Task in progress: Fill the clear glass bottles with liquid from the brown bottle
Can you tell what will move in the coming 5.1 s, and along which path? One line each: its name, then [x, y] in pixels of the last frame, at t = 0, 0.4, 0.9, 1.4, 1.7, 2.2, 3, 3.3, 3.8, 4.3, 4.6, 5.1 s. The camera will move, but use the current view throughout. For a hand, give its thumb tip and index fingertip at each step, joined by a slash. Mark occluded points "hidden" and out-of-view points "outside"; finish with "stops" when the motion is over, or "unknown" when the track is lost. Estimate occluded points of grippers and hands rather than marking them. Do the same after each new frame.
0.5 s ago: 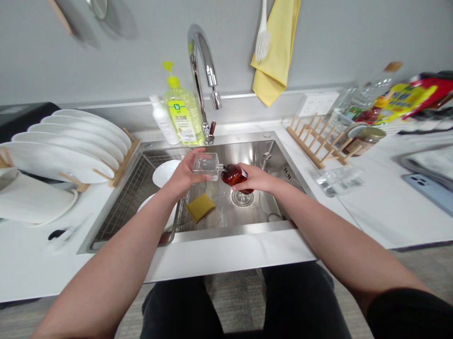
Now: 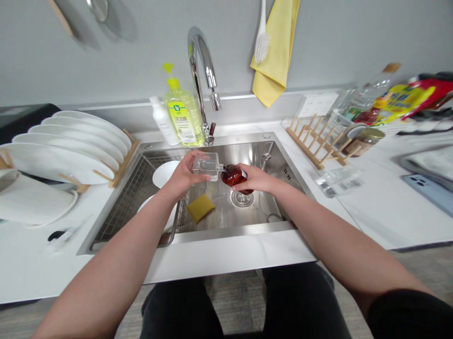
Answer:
left hand: [213, 179]/[204, 157] [212, 179]/[204, 154] [212, 179]/[204, 153] [212, 179]/[204, 152] [212, 179]/[205, 151] [212, 179]/[204, 151] [212, 179]/[203, 149] [211, 179]/[203, 148] [211, 178]/[202, 146] [210, 178]/[202, 145] [210, 177]/[201, 143] [212, 174]/[204, 138]

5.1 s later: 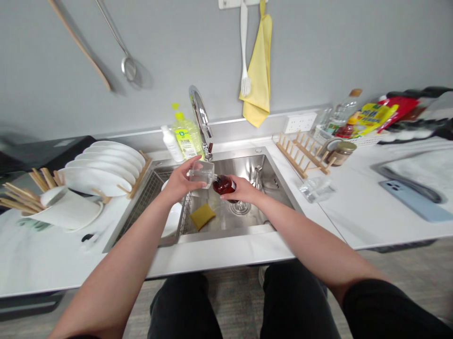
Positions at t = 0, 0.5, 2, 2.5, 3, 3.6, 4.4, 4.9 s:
clear square glass bottle: [202, 174] [203, 171] [208, 165] [210, 162] [212, 159] stops
left hand: [207, 185]/[201, 157] [208, 183]/[203, 154] [213, 178]/[208, 148] [216, 176]/[211, 144] stops

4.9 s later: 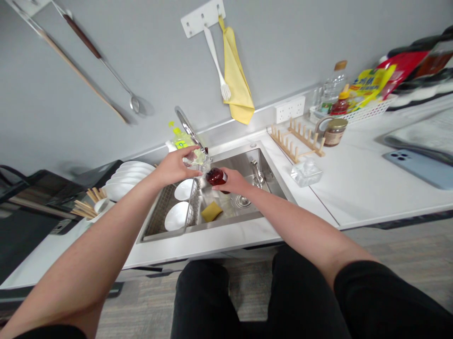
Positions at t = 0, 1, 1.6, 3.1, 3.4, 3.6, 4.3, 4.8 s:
brown bottle: [217, 178] [217, 178] [217, 178] hidden [343, 190] [337, 186] stops
clear square glass bottle: [199, 162] [201, 158] [200, 159] [194, 213] [195, 214] [193, 214] [191, 241] [217, 222]
left hand: [203, 174]/[198, 147] [204, 171]/[202, 146] [202, 172]/[200, 147] [198, 219]/[189, 205] [198, 220]/[190, 206] [198, 220]/[189, 206] [193, 257]/[191, 230] [116, 242]/[109, 244]

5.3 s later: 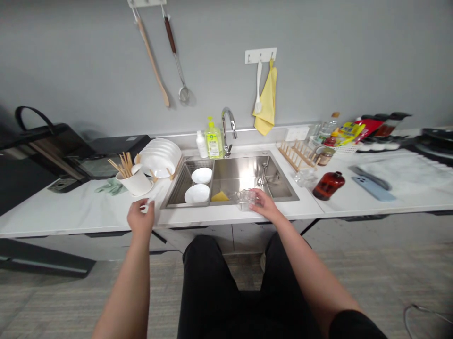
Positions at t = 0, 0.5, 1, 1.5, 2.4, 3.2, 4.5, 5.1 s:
clear square glass bottle: [247, 200] [248, 217] [248, 232] [251, 245] [252, 247] [252, 272] [122, 208] [122, 208]
white pump cap with tube: [145, 207] [214, 211] [232, 223] [238, 240] [237, 235] [244, 260] [110, 210] [110, 210]
left hand: [153, 201]/[148, 202] [218, 211]/[215, 208] [235, 226]/[234, 222] [235, 241]/[251, 235] [240, 240]/[239, 224] [244, 262]/[250, 253] unknown
right hand: [247, 207]/[249, 192] [247, 227]/[248, 205] [237, 240]/[239, 214] [241, 252]/[241, 222] [241, 258]/[240, 226] [258, 269]/[239, 236] [264, 212]/[264, 207] [304, 172]/[309, 164]

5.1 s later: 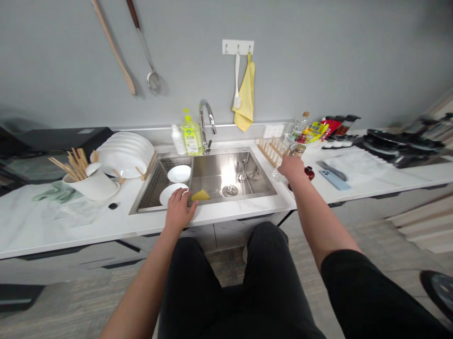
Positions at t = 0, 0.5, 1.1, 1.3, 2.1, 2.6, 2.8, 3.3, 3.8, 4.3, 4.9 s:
clear square glass bottle: [280, 175] [277, 174] [226, 223] [221, 228] [231, 241] stops
white pump cap with tube: hidden hidden [232, 211] [223, 217] [234, 238] [228, 241] [227, 240] [229, 240] [227, 241] [231, 241] [219, 229]
left hand: [197, 201]/[193, 194] [194, 203]/[195, 197] [237, 233]/[226, 206] [229, 238]/[217, 209] [232, 241]/[230, 214] [236, 246]/[233, 218] [230, 244]/[226, 216] [234, 246]/[230, 215] [232, 242]/[229, 217] [232, 243]/[226, 207] [221, 227]/[216, 212]
right hand: [281, 168]/[285, 160] [277, 168]/[276, 163] [233, 214]/[221, 205] [229, 231]/[223, 201] [228, 264]/[229, 219] [222, 262]/[224, 224] [222, 266]/[225, 222] [225, 263]/[227, 220] [224, 266]/[226, 222] [225, 265]/[228, 223] [227, 262]/[229, 222]

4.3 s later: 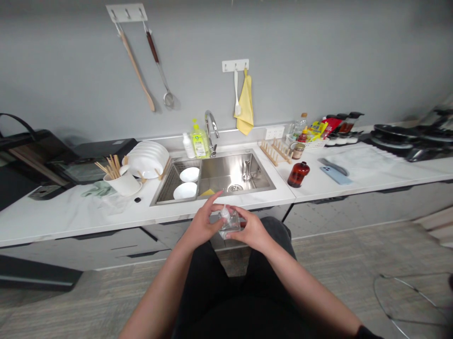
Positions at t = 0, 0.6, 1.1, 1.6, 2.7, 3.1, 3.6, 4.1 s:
white pump cap with tube: [224, 213] [214, 202] [212, 201] [212, 203] [133, 212] [139, 209] [143, 212] [143, 212]
left hand: [228, 219]/[224, 192] [219, 205]/[215, 195] [218, 205]/[213, 196] [217, 208]/[212, 196] [142, 206]/[136, 208] [146, 204]/[139, 205] [156, 208]/[143, 205] [231, 235]/[224, 210]
right hand: [224, 238]/[227, 207] [225, 236]/[229, 207] [225, 236]/[229, 207] [224, 235]/[227, 207] [226, 229]/[229, 207] [226, 227]/[230, 205] [225, 228]/[229, 206] [223, 234]/[225, 209]

